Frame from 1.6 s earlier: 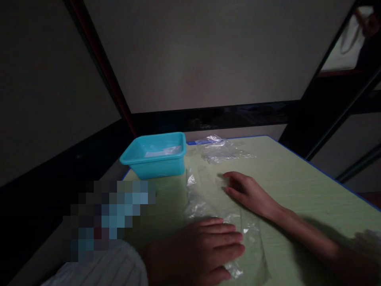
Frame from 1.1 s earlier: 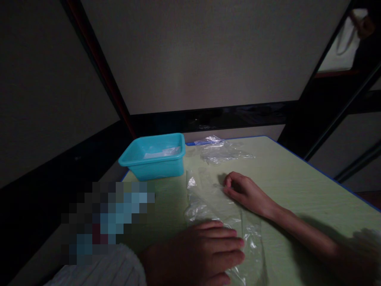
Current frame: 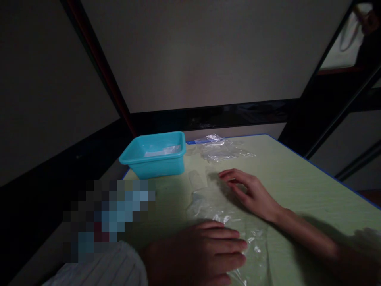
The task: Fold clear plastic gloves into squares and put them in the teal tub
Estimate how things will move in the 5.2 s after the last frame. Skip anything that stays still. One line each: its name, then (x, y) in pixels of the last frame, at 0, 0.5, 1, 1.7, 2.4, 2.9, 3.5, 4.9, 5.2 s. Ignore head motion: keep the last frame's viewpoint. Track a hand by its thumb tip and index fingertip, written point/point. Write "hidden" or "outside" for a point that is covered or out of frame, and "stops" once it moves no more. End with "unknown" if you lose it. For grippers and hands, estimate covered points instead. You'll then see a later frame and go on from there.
left hand: (234, 284)/(245, 264) outside/(247, 244) (207, 209)/(202, 202) (194, 197)/(200, 201) (196, 201)/(195, 195) (174, 177)/(178, 176) outside/(243, 243) (202, 188)/(208, 175) (201, 190)/(205, 175)
right hand: (229, 182)/(221, 185) (218, 206)/(207, 185) unknown

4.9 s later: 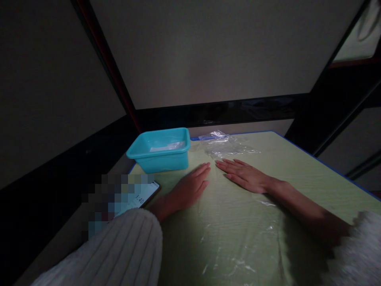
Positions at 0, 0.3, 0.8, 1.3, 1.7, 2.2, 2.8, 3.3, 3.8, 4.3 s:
left hand: (206, 183)/(212, 171) (205, 185)/(209, 171) (203, 184)/(208, 172) (203, 184)/(208, 171) (202, 185)/(207, 171) (208, 183)/(214, 167) outside/(263, 240) outside/(268, 252) stops
right hand: (225, 176)/(214, 166) (227, 173)/(218, 162) (217, 253)/(194, 215) outside/(192, 266) (232, 227)/(207, 197) (230, 183)/(218, 170) (231, 184)/(218, 171) (269, 197)/(261, 191) (267, 209)/(262, 198) (265, 198)/(249, 184)

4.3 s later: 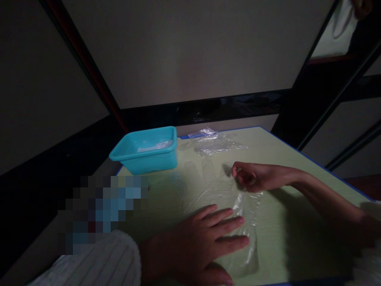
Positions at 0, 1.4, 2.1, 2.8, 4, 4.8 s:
clear plastic glove: (220, 210) (220, 208) (220, 210) (224, 206) (237, 213) (230, 212)
left hand: outside/(251, 243) (250, 264)/(252, 221) outside/(268, 257) outside/(262, 271) (225, 259)/(234, 215) (215, 228)/(219, 194)
right hand: (249, 192)/(235, 179) (218, 186)/(207, 171) (217, 188)/(207, 172) (225, 177)/(215, 171) (227, 174)/(219, 168) (227, 191)/(222, 168)

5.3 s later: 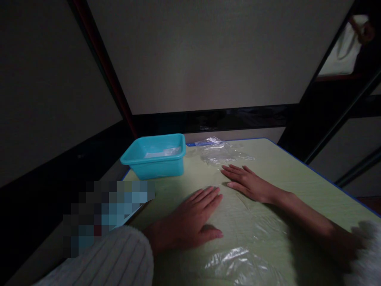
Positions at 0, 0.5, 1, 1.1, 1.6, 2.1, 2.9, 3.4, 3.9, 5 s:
clear plastic glove: (237, 226) (234, 223) (234, 223) (234, 223) (233, 222) (230, 218) (226, 215) stops
left hand: (221, 241)/(223, 201) (214, 214)/(216, 201) (210, 211)/(212, 183) (209, 211)/(212, 183) (210, 211)/(214, 188) (206, 206)/(209, 185) (206, 204)/(209, 183) (203, 200)/(205, 179) (220, 230)/(222, 198) (215, 212)/(219, 197)
right hand: (225, 185)/(219, 172) (227, 173)/(221, 169) (231, 190)/(221, 171) (235, 198)/(220, 179) (236, 175)/(227, 170) (233, 183)/(227, 164) (233, 190)/(227, 169) (238, 181)/(235, 165) (243, 211)/(229, 169) (247, 244)/(247, 238)

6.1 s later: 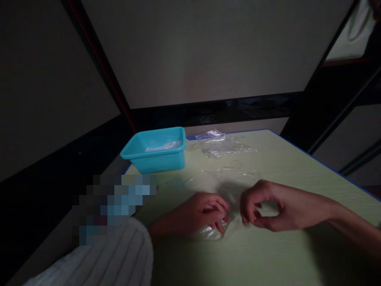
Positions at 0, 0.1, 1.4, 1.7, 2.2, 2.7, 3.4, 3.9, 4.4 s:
left hand: (225, 218)/(229, 215) (223, 216)/(230, 213) (216, 214)/(218, 189) (215, 213)/(218, 189) (216, 212)/(221, 195) (240, 280)/(242, 218) (238, 268)/(243, 214) unknown
right hand: (257, 223)/(253, 231) (250, 214)/(247, 221) (225, 196)/(222, 186) (223, 195)/(221, 188) (228, 190)/(223, 181) (233, 183)/(226, 174) (235, 182)/(227, 174) (235, 181)/(228, 173) (242, 176)/(234, 169)

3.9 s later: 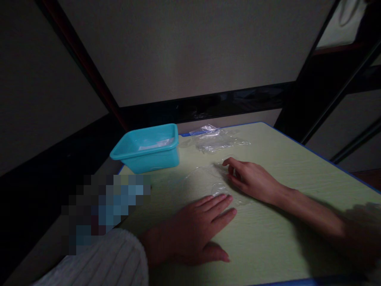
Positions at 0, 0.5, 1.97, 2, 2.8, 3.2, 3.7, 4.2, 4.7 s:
clear plastic glove: (215, 192) (219, 195) (236, 218) (237, 218) (236, 219) (237, 218) stops
right hand: (229, 175)/(222, 168) (236, 170)/(228, 163) (237, 180)/(216, 181) (237, 180)/(216, 181) (240, 168)/(223, 161) (239, 170)/(219, 163) (249, 156)/(232, 153) (234, 168)/(218, 161) (230, 169)/(216, 157)

